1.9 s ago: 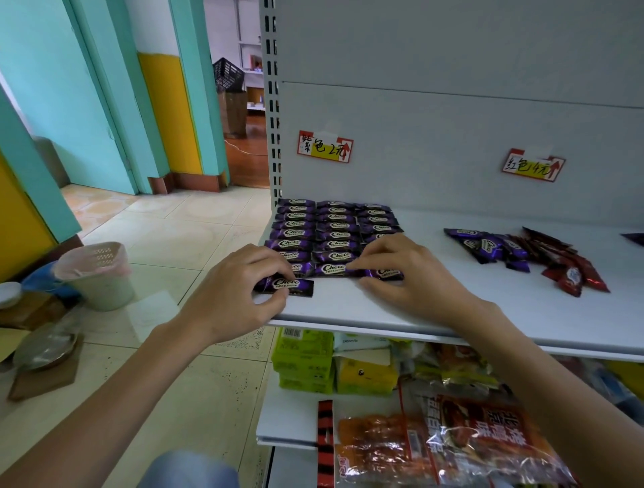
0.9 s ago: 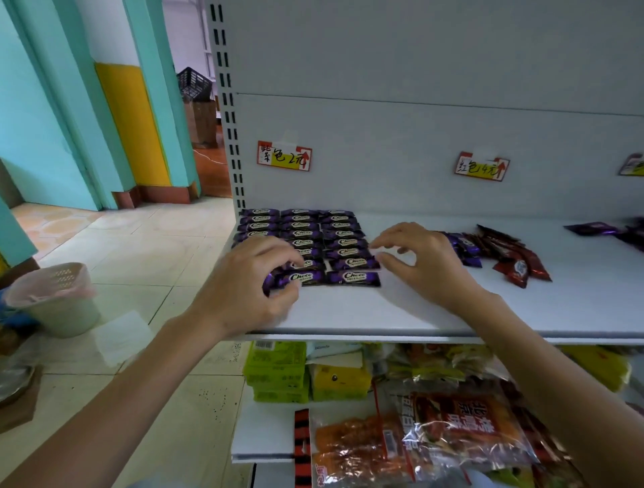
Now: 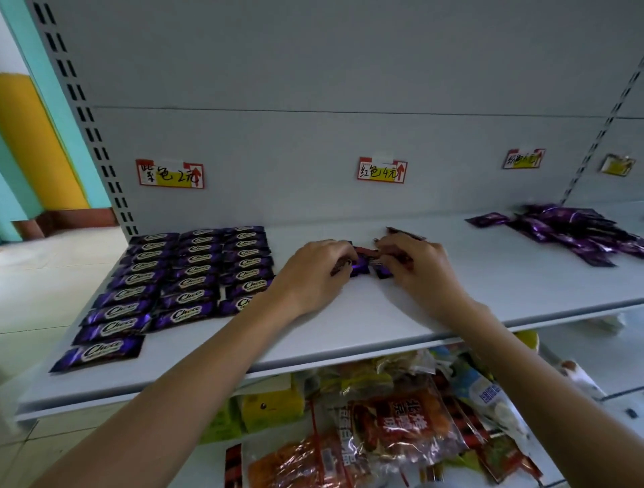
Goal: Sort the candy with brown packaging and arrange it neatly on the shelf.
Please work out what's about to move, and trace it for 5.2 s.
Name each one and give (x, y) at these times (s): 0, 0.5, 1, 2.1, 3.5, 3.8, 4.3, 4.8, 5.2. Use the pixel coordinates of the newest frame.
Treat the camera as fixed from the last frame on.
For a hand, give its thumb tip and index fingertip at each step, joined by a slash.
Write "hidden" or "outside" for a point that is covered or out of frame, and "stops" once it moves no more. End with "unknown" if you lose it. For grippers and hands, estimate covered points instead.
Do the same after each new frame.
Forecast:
purple Choco candy packet: (100, 352) (100, 352) (100, 352) (100, 352) (100, 352) (123, 343) (115, 347) (99, 351) (99, 351)
purple Choco candy packet: (351, 266) (268, 270) (200, 297) (202, 346) (188, 330) stops
purple Choco candy packet: (382, 268) (324, 270) (276, 291) (280, 316) (264, 315) stops
left hand: (351, 260)/(358, 256) (262, 258)/(275, 251) (189, 304)/(197, 270) (199, 359)/(212, 344) (184, 338)/(200, 326) (110, 358)/(150, 330) (110, 351)/(145, 343) (159, 330)/(184, 318) (325, 281)/(337, 254)
right hand: (387, 257)/(378, 245) (326, 268)/(313, 259) (256, 287)/(247, 275) (264, 325)/(253, 323) (247, 325)/(243, 324) (241, 323)/(226, 313) (232, 331)/(216, 326) (270, 286)/(258, 279) (358, 270)/(349, 255)

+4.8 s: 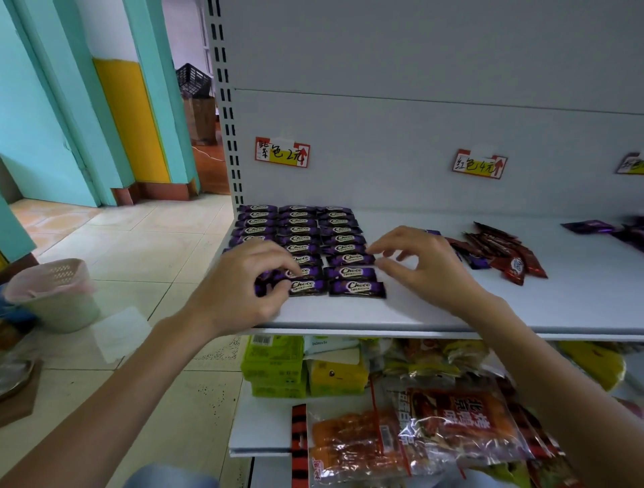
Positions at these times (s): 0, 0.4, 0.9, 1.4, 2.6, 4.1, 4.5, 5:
purple Choco candy packet: hidden hidden (429, 257) (382, 248) (231, 259) (222, 293) (242, 301) (236, 305)
purple Choco candy packet: hidden (434, 253) (457, 253) (423, 253) (320, 277) (304, 298) stops
left hand: (291, 280)/(303, 276) (420, 263)/(432, 240) (435, 239)/(423, 247) (381, 231)/(392, 239) (225, 261)/(234, 251) (224, 299)/(218, 273) (241, 300)/(233, 281) (237, 308)/(243, 297)
right hand: (374, 260)/(364, 252) (450, 258)/(440, 243) (473, 255)/(463, 245) (441, 246)/(423, 253) (308, 276)/(302, 254) (291, 300)/(283, 294) (284, 305)/(284, 300) (288, 306)/(286, 300)

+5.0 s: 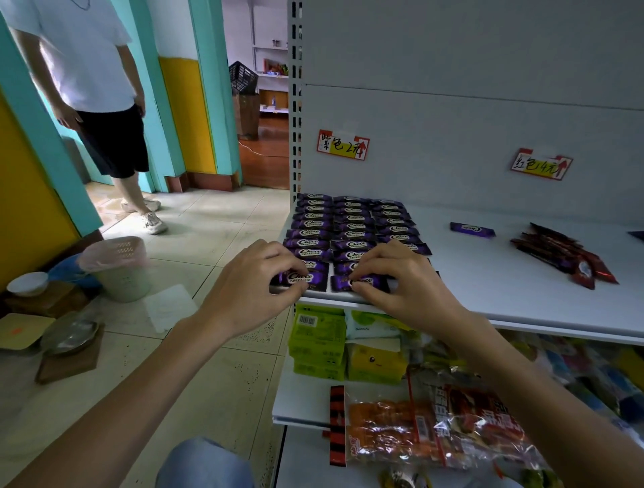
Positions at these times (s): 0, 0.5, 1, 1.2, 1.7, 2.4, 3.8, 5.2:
purple Choco candy packet: (300, 280) (300, 278) (281, 282) stops
purple Choco candy packet: (358, 284) (359, 283) (341, 283) (335, 283) stops
purple Choco candy packet: (472, 230) (472, 230) (469, 229) (468, 229) (473, 266) (488, 278) (433, 262) (432, 293)
purple Choco candy packet: hidden hidden hidden hidden hidden (522, 268) (480, 288) (475, 291)
left hand: (309, 279)/(309, 272) (311, 280)/(312, 274) (397, 274)/(399, 256) (453, 277)/(453, 268) (464, 285)/(456, 289) (499, 278)/(505, 257) (448, 254)/(437, 235) (435, 286)/(426, 281)
right hand: (352, 282)/(348, 278) (351, 283)/(348, 277) (451, 245)/(444, 228) (474, 245)/(472, 221) (482, 250)/(473, 251) (552, 262)/(534, 252) (435, 290)/(435, 275) (479, 275)/(467, 277)

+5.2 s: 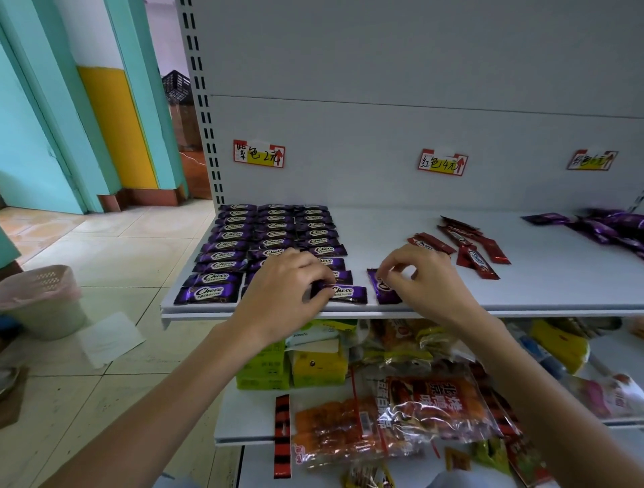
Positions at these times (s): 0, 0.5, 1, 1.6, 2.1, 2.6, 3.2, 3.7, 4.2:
purple Choco candy packet: (383, 286) (384, 258) (343, 211) stops
red-brown Choco candy packet: (436, 242) (436, 242) (436, 242) (436, 242) (449, 245) (438, 242) (444, 251) (445, 230) (428, 220)
red-brown Choco candy packet: hidden hidden hidden hidden hidden hidden (493, 242) (483, 217) (466, 224)
red-brown Choco candy packet: (423, 247) (423, 247) (423, 247) (423, 247) (442, 252) (428, 248) (429, 256) (409, 263) (409, 263)
red-brown Choco candy packet: hidden hidden hidden hidden hidden (474, 265) (492, 270) stops
red-brown Choco candy packet: (479, 263) (479, 263) hidden hidden hidden (494, 271) (502, 281) stops
left hand: (340, 285)/(335, 281) (342, 292)/(337, 286) (335, 289)/(334, 282) (345, 267)/(344, 256) (449, 254)/(448, 239) (443, 251)/(434, 230) (463, 258)/(439, 236) (449, 215)/(436, 230) (413, 213)/(422, 212)
right hand: (384, 269)/(374, 273) (387, 255)/(385, 254) (358, 207)/(352, 214) (403, 204)/(400, 195) (458, 254)/(448, 239) (464, 238)/(453, 219) (481, 247)/(486, 238) (480, 217)/(476, 213) (474, 213)/(467, 214)

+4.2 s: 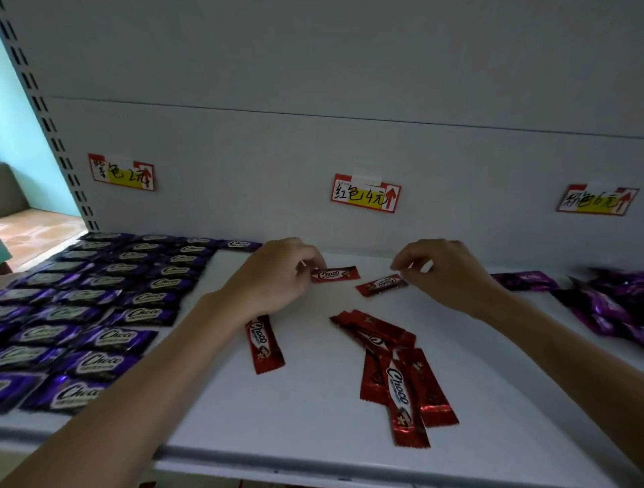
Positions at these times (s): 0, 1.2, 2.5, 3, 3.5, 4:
red-brown Choco candy packet: (333, 274) (337, 256) stops
red-brown Choco candy packet: (382, 285) (381, 262) (381, 257) stops
red-brown Choco candy packet: (263, 342) (263, 342) (266, 345) (282, 309) (327, 292) (332, 276)
red-brown Choco candy packet: (383, 328) (383, 328) (383, 320) (406, 312) (410, 304) (396, 286)
left hand: (307, 262)/(327, 261) (333, 272)/(345, 250) (266, 357)/(290, 343) (296, 315)/(294, 301) (332, 286)/(333, 277) (326, 285)/(337, 265)
right hand: (404, 267)/(390, 268) (388, 260)/(379, 263) (388, 323)/(375, 315) (425, 301)/(397, 305) (437, 300)/(398, 299) (401, 285)/(386, 283)

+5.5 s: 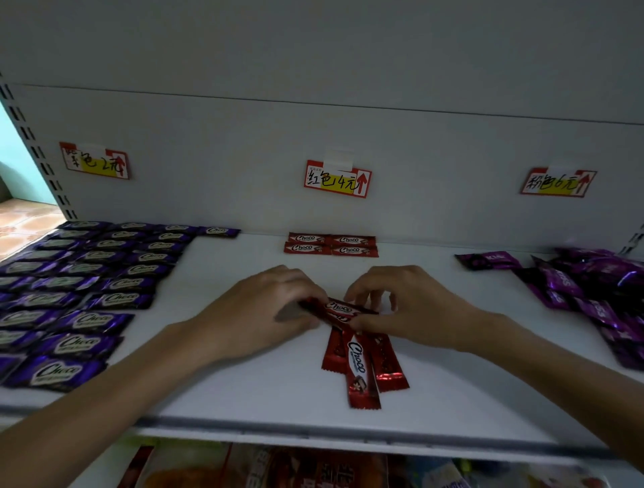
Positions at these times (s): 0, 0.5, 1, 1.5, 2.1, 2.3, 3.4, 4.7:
red-brown Choco candy packet: (322, 313) (306, 315) (299, 299) (303, 277) (308, 262) stops
red-brown Choco candy packet: (349, 312) (381, 296) (375, 295) (364, 279) (354, 263) (356, 260) stops
red-brown Choco candy packet: (335, 351) (335, 351) (335, 351) (335, 351) (335, 351) (335, 351) (318, 325) (299, 287)
red-brown Choco candy packet: (387, 362) (387, 362) (387, 362) (387, 362) (387, 362) (387, 362) (398, 334) (378, 300)
left hand: (327, 317)/(337, 294) (293, 299)/(305, 297) (329, 306)/(310, 287) (301, 278)/(303, 272) (302, 260)/(308, 256) (303, 258)/(309, 253) (320, 332)/(322, 306) (301, 293)/(311, 276)
right hand: (347, 321)/(340, 299) (387, 305)/(380, 289) (382, 290)/(376, 291) (369, 276)/(365, 275) (361, 260)/(357, 262) (361, 257)/(358, 259) (395, 358)/(373, 323) (385, 286)/(369, 293)

